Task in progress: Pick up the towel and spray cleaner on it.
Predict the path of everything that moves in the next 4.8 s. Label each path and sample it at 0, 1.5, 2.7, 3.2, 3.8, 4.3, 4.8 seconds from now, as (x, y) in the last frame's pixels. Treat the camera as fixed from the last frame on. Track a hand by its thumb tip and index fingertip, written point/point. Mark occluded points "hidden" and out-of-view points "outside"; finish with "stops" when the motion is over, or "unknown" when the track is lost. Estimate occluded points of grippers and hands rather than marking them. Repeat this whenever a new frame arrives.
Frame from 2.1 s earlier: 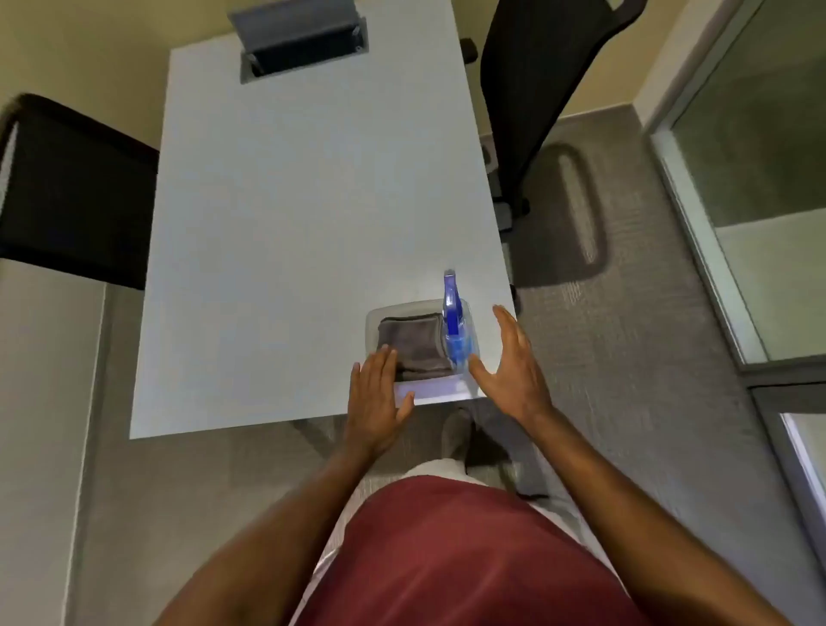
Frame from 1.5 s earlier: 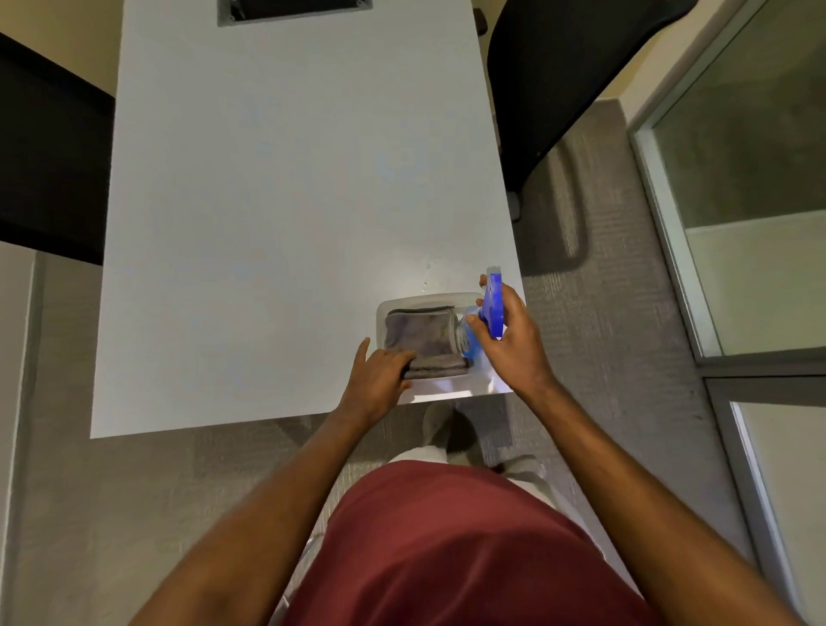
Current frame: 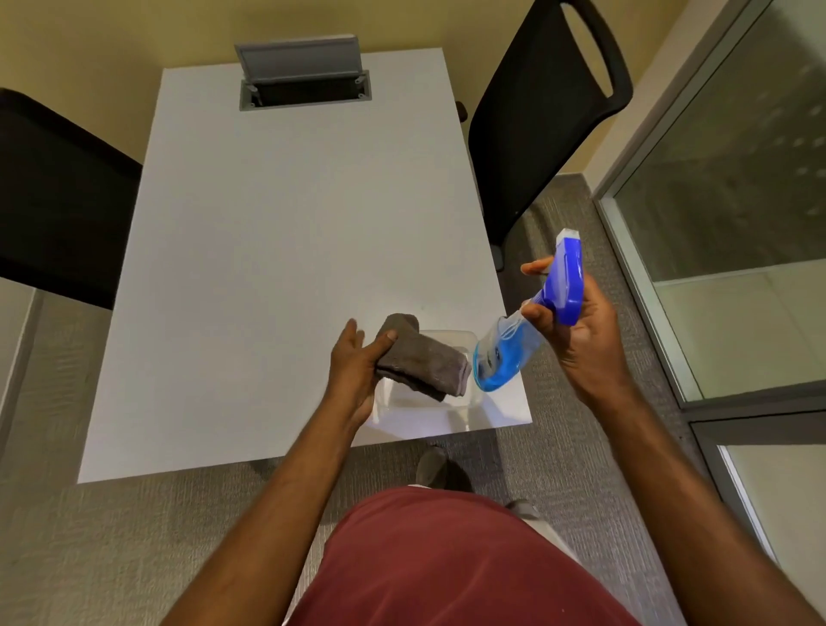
gray folded towel: (421, 360) (448, 305) (466, 296) (466, 290) (438, 290) (396, 309) (382, 315)
blue spray bottle: (529, 323) (567, 410) (574, 389) (574, 393) (579, 405) (501, 335) (471, 349)
left hand: (392, 336)/(370, 329) (435, 288)/(446, 282) (439, 305)/(451, 281) (438, 299)/(455, 275) (410, 299)/(422, 277) (375, 317)/(379, 293) (361, 322)/(364, 301)
right hand: (538, 301)/(534, 267) (537, 346)/(531, 368) (535, 321)/(553, 360) (529, 332)/(551, 368) (559, 324)/(562, 356) (498, 292)/(509, 299) (454, 324)/(470, 315)

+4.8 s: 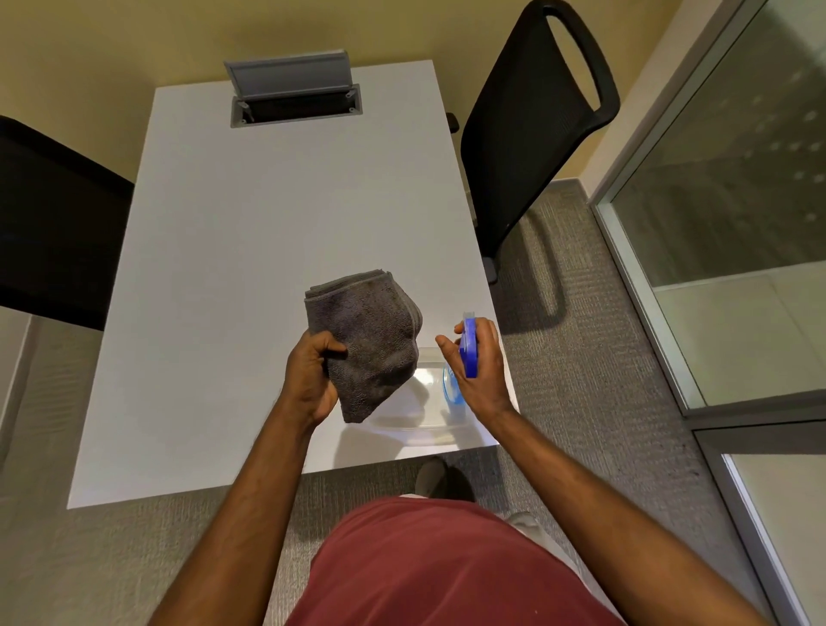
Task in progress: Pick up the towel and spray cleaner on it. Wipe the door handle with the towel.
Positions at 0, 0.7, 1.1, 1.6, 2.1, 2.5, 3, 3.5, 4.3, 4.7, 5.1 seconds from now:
gray folded towel: (365, 339) (414, 248) (792, 280) outside outside outside outside outside outside outside outside
left hand: (344, 348)/(347, 326) (384, 261)/(398, 230) (744, 256)/(788, 239) outside outside outside outside outside outside outside outside
right hand: (440, 346)/(457, 336) (518, 375)/(547, 319) outside outside outside outside outside outside outside outside outside

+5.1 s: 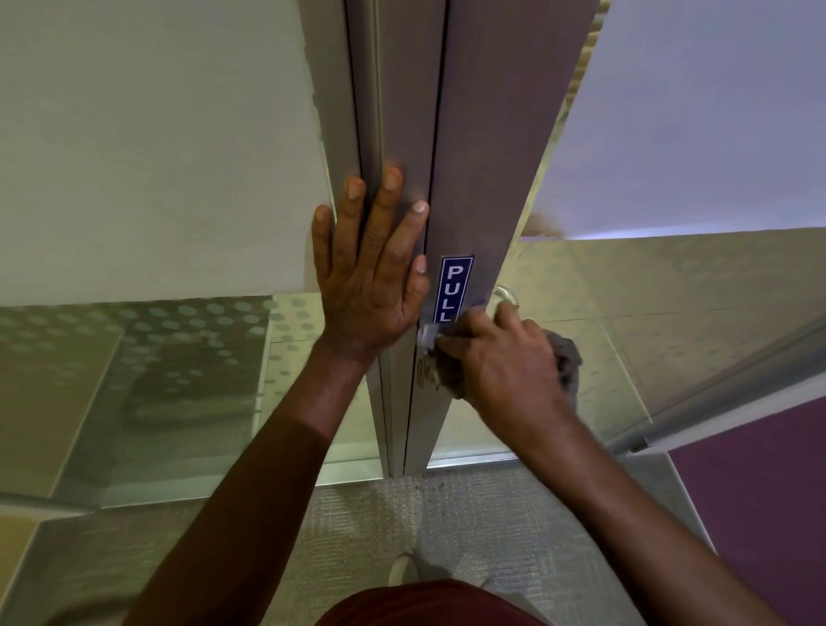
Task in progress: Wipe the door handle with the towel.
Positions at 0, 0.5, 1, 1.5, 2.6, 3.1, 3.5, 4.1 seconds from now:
gray folded towel: (558, 361) (526, 369) (499, 292) (473, 357) (453, 339) (459, 370) (529, 378) (518, 368)
right hand: (456, 369)/(441, 324) (437, 363)/(431, 328) (554, 316)/(517, 248) (495, 364)/(459, 318) (468, 344)/(446, 295) (478, 367)/(454, 317) (448, 376)/(437, 327) (432, 362)/(424, 335)

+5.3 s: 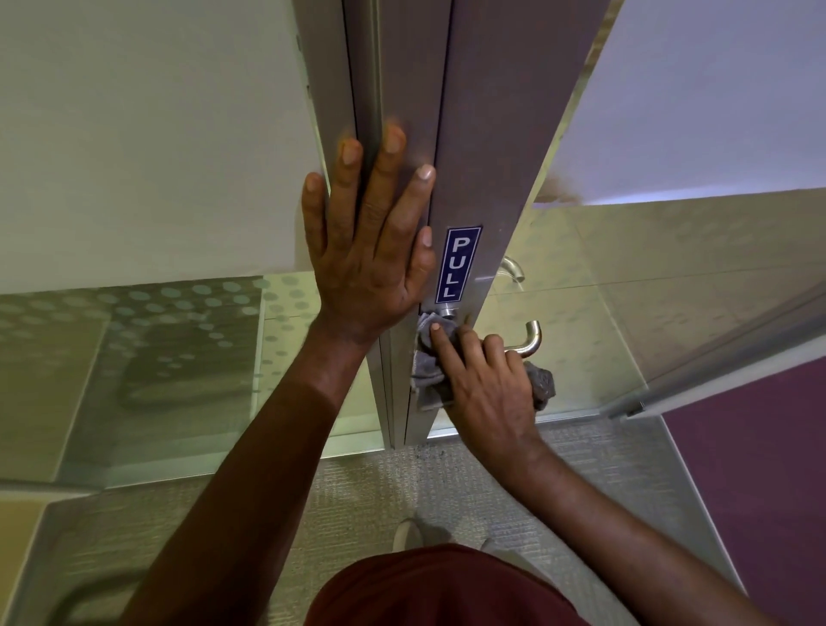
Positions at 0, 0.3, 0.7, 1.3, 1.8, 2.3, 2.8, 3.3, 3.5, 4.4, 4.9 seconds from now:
gray folded towel: (436, 369) (467, 372) (442, 360) (512, 366) (440, 359) (525, 357) (522, 377) (536, 434) (566, 366) (478, 332) (459, 333)
right hand: (456, 384)/(449, 322) (498, 390)/(490, 338) (464, 376)/(468, 342) (536, 369)/(525, 333) (471, 384)/(472, 341) (550, 369)/(545, 320) (537, 332)/(517, 336) (543, 401)/(516, 393) (536, 377)/(550, 335) (480, 355)/(486, 301) (458, 339)/(477, 340)

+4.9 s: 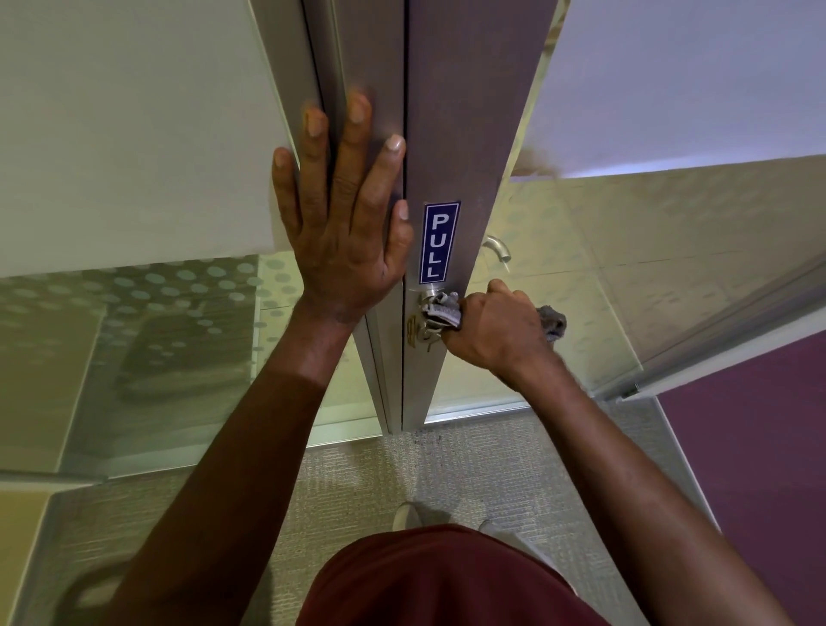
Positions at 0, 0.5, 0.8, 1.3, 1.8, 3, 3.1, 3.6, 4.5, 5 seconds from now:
gray folded towel: (445, 314) (507, 302) (449, 310) (431, 327) (465, 373) (429, 347) (429, 349) (458, 384) (423, 357) (433, 363)
right hand: (444, 319)/(464, 321) (490, 311)/(487, 287) (447, 316)/(464, 318) (435, 343)/(453, 323) (451, 396)/(460, 346) (440, 369)/(448, 327) (441, 369)/(449, 325) (465, 408)/(477, 354) (427, 379)/(436, 340) (433, 379)/(436, 342)

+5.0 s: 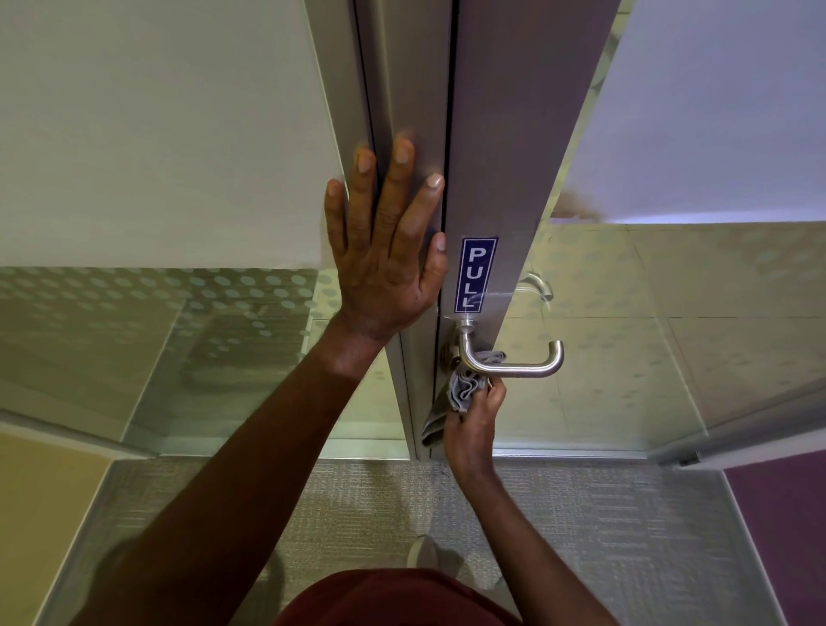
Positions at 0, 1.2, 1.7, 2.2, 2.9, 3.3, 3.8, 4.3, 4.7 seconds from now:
gray folded towel: (462, 392) (459, 417) (446, 411) (451, 406) (479, 365) (489, 362) (426, 424) (440, 415) (461, 380)
right hand: (460, 409)/(468, 373) (459, 423)/(465, 406) (464, 398)/(466, 387) (466, 402)/(463, 393) (452, 396)/(492, 347) (475, 397)/(484, 362) (438, 418)/(430, 405) (459, 400)/(460, 387) (464, 416)/(466, 378)

